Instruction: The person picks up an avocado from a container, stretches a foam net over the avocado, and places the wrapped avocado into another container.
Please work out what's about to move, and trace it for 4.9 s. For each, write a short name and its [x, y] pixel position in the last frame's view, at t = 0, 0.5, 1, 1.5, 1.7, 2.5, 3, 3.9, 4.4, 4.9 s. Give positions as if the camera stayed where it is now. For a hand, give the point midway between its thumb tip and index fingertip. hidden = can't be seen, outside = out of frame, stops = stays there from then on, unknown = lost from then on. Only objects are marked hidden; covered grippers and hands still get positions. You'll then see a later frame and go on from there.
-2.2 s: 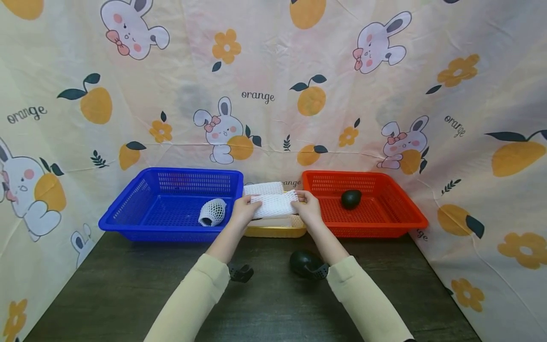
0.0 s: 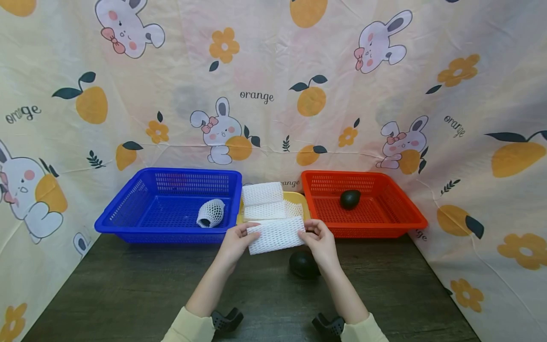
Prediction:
left hand: [260, 231] [261, 231] [261, 230] [270, 232] [269, 234] [266, 231] [274, 236] [260, 231] [263, 232] [270, 237]
right hand: [301, 229] [299, 233] [296, 237] [290, 242] [291, 242] [287, 245] [287, 238] [287, 245] [285, 245] [287, 240]

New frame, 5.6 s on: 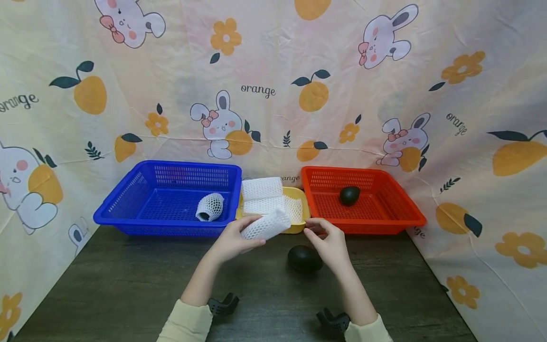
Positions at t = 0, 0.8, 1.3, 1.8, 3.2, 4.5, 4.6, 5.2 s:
dark green avocado: [304, 258] [301, 258] [300, 257] [301, 252] [307, 228] [315, 216] [314, 215] [304, 210]
right hand: [304, 227] [294, 255] [293, 257] [293, 254] [303, 226] [319, 211] [320, 209] [310, 204]

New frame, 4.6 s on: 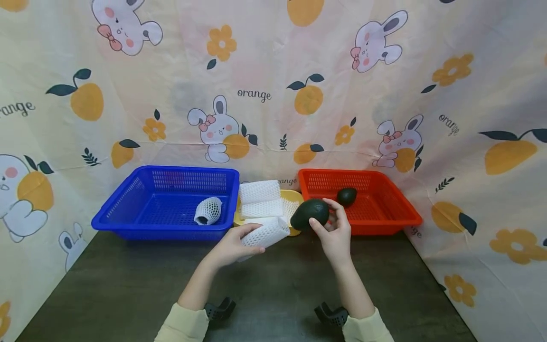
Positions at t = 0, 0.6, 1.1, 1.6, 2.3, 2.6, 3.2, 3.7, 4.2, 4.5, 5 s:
white foam net: [265, 234] [267, 224] [274, 220] [274, 222] [272, 219] [272, 219] [271, 215] [272, 217] [272, 217] [274, 219] [274, 225]
dark green avocado: [310, 215] [301, 210] [298, 211] [293, 211] [287, 213] [285, 215] [276, 214] [274, 217] [272, 218] [274, 221] [274, 226]
left hand: [264, 239] [267, 230] [274, 228] [275, 227] [273, 222] [272, 221] [272, 215] [277, 216] [278, 217] [276, 220] [271, 224]
right hand: [316, 209] [306, 205] [302, 207] [299, 209] [300, 211] [299, 211] [294, 212] [290, 218] stops

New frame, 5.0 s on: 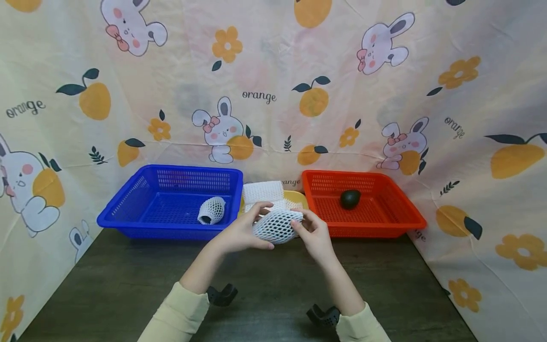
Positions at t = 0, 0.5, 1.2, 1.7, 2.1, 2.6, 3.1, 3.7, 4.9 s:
white foam net: [277, 226] [277, 216] [277, 217] [278, 208] [274, 209] [267, 210] [256, 206] [230, 199] [190, 188]
dark green avocado: [276, 227] [278, 217] [278, 218] [279, 208] [275, 209] [268, 211] [256, 206] [230, 200] [190, 187]
left hand: [273, 225] [264, 218] [262, 216] [262, 206] [273, 212] [265, 209] [253, 204] [228, 196] [188, 185]
right hand: [290, 216] [296, 211] [297, 214] [298, 208] [294, 210] [287, 215] [288, 217] [309, 217] [328, 225]

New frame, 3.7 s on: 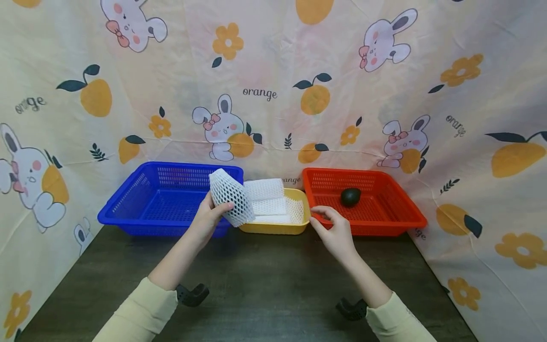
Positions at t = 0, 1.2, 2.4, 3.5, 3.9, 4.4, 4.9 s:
white foam net: [231, 198] [190, 186] [189, 197] [190, 203] stops
dark green avocado: [230, 199] [190, 185] [189, 198] [189, 205] stops
left hand: [228, 194] [188, 183] [184, 197] [183, 201] [179, 199] [195, 192] [223, 212]
right hand: [310, 216] [328, 223] [329, 223] [329, 222] [329, 223] [328, 221] [337, 207]

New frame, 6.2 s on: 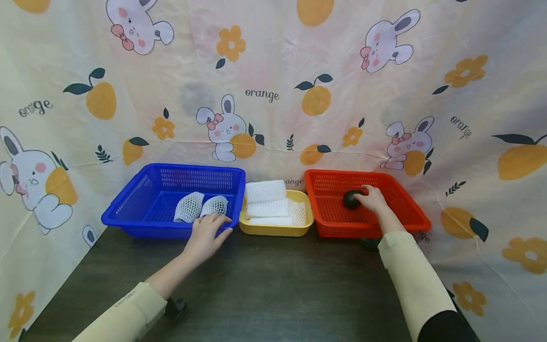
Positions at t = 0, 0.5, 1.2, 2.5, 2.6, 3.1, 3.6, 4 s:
right hand: [359, 191] [350, 191] [349, 193] [344, 198] [343, 199] [343, 204] [344, 202] [344, 196]

